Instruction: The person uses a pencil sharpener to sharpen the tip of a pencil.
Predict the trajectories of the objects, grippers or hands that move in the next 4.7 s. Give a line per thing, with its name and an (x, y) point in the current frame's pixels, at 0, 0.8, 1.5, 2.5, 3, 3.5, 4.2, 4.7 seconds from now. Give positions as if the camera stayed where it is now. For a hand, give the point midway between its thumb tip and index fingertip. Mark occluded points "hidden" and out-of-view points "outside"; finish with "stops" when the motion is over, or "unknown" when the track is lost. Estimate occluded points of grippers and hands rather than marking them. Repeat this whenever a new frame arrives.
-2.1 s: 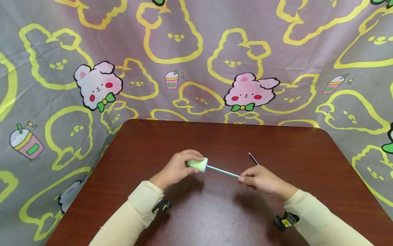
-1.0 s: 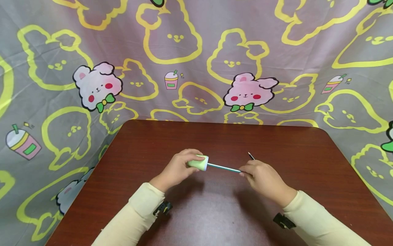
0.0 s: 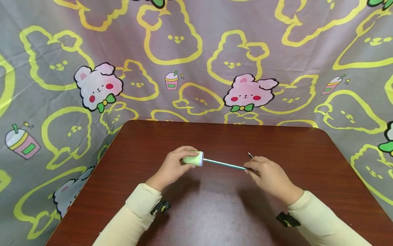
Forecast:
teal pencil: (227, 165) (229, 163) (232, 161) (236, 157) (233, 157) (230, 157) (224, 158) (222, 160)
right hand: (245, 170) (247, 171) (248, 172) (247, 171) (242, 172) (237, 171) (231, 171) (229, 171)

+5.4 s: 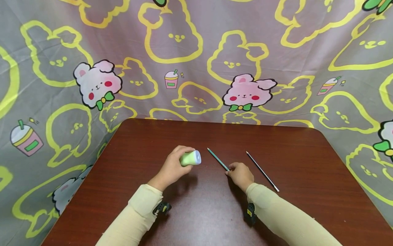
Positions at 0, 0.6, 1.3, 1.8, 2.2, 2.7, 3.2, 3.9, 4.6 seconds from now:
right hand: (227, 172) (226, 172) (226, 172) (226, 170) (224, 170) (228, 169) (235, 169) (251, 170) (265, 175)

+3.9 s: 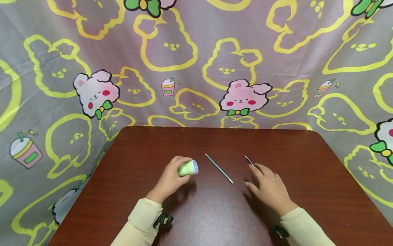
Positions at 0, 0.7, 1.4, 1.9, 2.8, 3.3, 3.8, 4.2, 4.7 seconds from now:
dark blue pencil: (252, 164) (252, 164) (252, 164) (252, 164) (267, 179) (267, 179) (265, 177) (264, 169) (261, 166)
right hand: (249, 174) (264, 179) (270, 184) (273, 188) (273, 189) (273, 190) (273, 186) (275, 180) (274, 176)

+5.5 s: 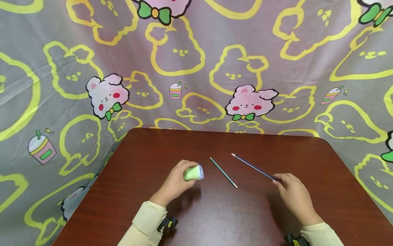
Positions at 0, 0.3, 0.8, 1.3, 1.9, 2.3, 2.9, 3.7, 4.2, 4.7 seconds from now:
green pencil sharpener with pale blue cap: (193, 174) (193, 173) (195, 172) (197, 172) (199, 174) (200, 175) (200, 180) (196, 179) (194, 179) (193, 176)
dark blue pencil: (255, 168) (251, 167) (246, 170) (237, 173) (231, 174) (231, 175) (229, 178) (227, 178) (224, 184) (223, 177)
left hand: (196, 174) (196, 173) (198, 172) (200, 172) (202, 174) (203, 176) (203, 180) (200, 179) (198, 179) (196, 177)
right hand: (274, 180) (271, 178) (266, 178) (258, 178) (254, 176) (250, 176) (248, 176) (246, 178) (241, 190) (244, 178)

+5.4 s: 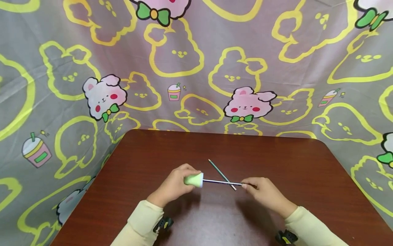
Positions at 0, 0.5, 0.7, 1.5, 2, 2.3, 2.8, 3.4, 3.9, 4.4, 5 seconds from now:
right hand: (240, 187) (245, 181) (243, 183) (242, 184) (240, 189) (243, 181) (240, 195) (242, 180) (240, 185) (240, 182) (239, 181)

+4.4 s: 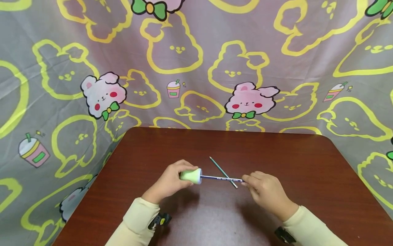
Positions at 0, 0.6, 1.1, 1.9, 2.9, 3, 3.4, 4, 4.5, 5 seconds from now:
dark blue pencil: (223, 179) (221, 179) (221, 188) (221, 185) (223, 179) (223, 180) (225, 177) (224, 184) (220, 177) (221, 187)
right hand: (240, 182) (239, 181) (240, 196) (238, 190) (243, 180) (240, 185) (241, 176) (241, 190) (240, 178) (239, 193)

